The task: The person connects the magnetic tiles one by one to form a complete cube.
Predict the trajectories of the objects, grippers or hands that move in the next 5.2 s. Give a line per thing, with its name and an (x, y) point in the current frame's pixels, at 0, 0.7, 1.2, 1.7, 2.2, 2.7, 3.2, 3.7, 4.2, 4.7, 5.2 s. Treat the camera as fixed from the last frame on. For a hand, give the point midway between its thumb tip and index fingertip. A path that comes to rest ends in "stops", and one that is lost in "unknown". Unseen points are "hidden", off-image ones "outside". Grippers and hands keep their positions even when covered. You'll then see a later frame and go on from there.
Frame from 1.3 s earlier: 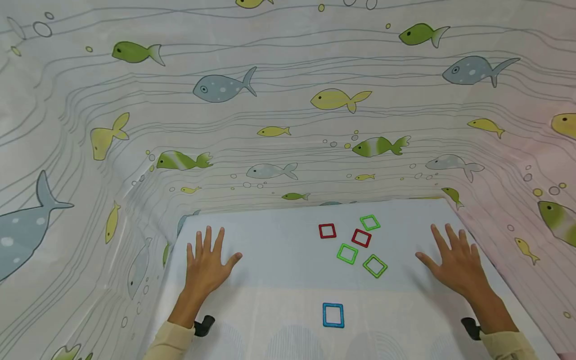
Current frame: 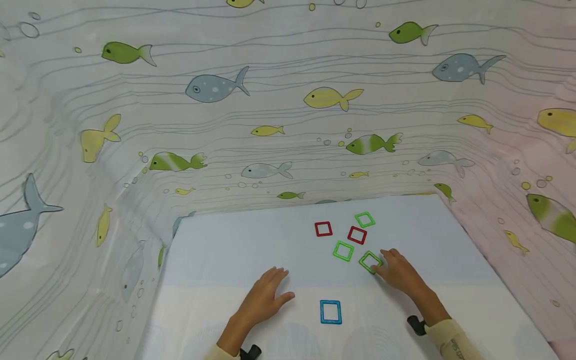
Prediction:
olive green square magnetic tile: (371, 262) (371, 261) (370, 262) (357, 269) (337, 287) (333, 292) stops
left hand: (285, 285) (318, 307) (321, 311) stops
right hand: (374, 262) (368, 266) (369, 265) (355, 273) (337, 293) (333, 298) (334, 301) (333, 302) (329, 301) stops

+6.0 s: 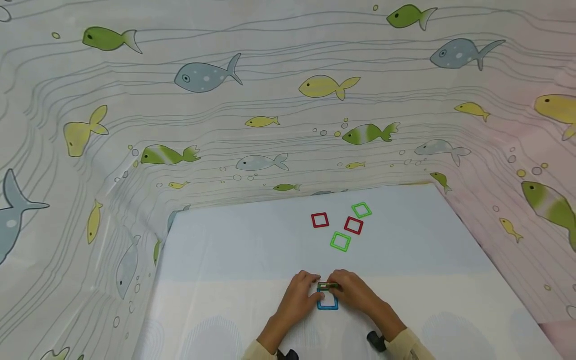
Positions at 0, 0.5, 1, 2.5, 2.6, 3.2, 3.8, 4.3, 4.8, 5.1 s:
bright green square magnetic tile: (340, 241) (340, 241) (340, 241) (340, 243) (341, 243) (352, 255) (343, 274) (337, 283) stops
right hand: (323, 291) (324, 291) (334, 271) (339, 244) (339, 245) (351, 262) (341, 282) (337, 291) stops

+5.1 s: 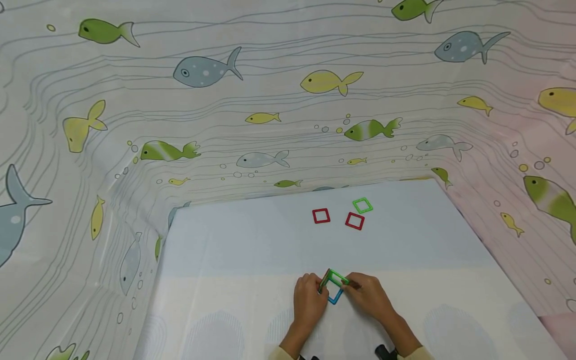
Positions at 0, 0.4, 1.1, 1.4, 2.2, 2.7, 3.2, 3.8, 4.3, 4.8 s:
red square magnetic tile: (355, 221) (355, 221) (355, 221) (355, 221) (355, 221) (355, 221) (355, 221) (355, 221) (358, 224) (360, 239)
right hand: (338, 288) (337, 288) (332, 285) (333, 285) (329, 285) (331, 281) (359, 240) (353, 223) (356, 227) (357, 242)

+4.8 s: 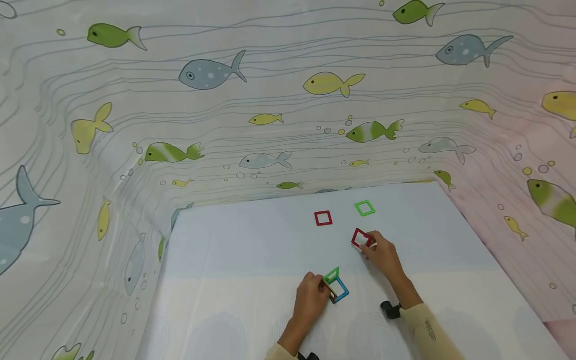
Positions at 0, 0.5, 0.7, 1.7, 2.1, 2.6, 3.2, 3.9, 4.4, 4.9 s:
red square magnetic tile: (363, 241) (357, 262) (353, 275) (346, 282) (345, 280) (345, 281) (346, 280) (344, 278) stops
right hand: (360, 244) (357, 270) (352, 282) (345, 295) (344, 294) (343, 293) (341, 289) (340, 286) stops

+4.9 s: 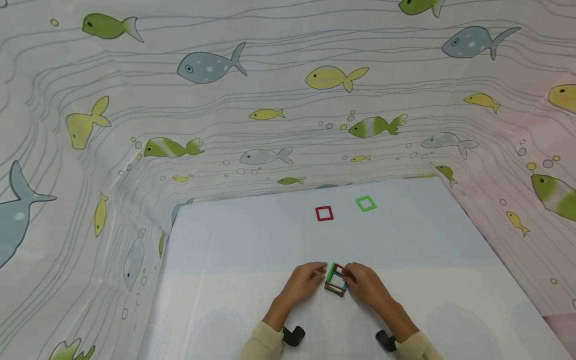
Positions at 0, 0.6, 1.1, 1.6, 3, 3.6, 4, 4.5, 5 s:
red square magnetic tile: (343, 271) (341, 272) (340, 271) (340, 270) (333, 271) (333, 270) (332, 266) stops
red square magnetic tile: (324, 213) (324, 213) (324, 213) (324, 213) (324, 213) (326, 213) (331, 216) (342, 228) (354, 255)
right hand: (339, 280) (338, 278) (337, 278) (339, 273) (325, 212) (322, 214) (326, 219) (341, 231) (352, 260)

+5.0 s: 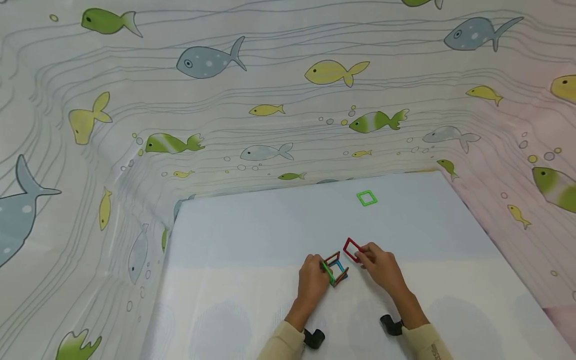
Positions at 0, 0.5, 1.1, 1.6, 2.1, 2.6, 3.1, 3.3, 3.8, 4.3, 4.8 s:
olive green square magnetic tile: (341, 277) (341, 278) (342, 278) (341, 279) (342, 277) (345, 276) (346, 275) (347, 274) (350, 269) stops
bright green square magnetic tile: (328, 273) (329, 273) (328, 274) (328, 275) (329, 274) (333, 278) (334, 279) (335, 279) (341, 280) stops
red square magnetic tile: (332, 259) (331, 259) (331, 260) (331, 260) (332, 259) (332, 261) (330, 263) (330, 263) (328, 268) stops
red square magnetic tile: (354, 250) (349, 263) (345, 264) (343, 264) (343, 263) (342, 261) (340, 260) stops
left hand: (322, 270) (322, 271) (322, 271) (322, 271) (322, 270) (323, 271) (324, 274) (325, 275) (329, 283) (326, 273) (327, 275)
right hand: (353, 255) (347, 270) (345, 271) (342, 275) (340, 275) (341, 270) (340, 266) (341, 265) (347, 256) (367, 214) (363, 204)

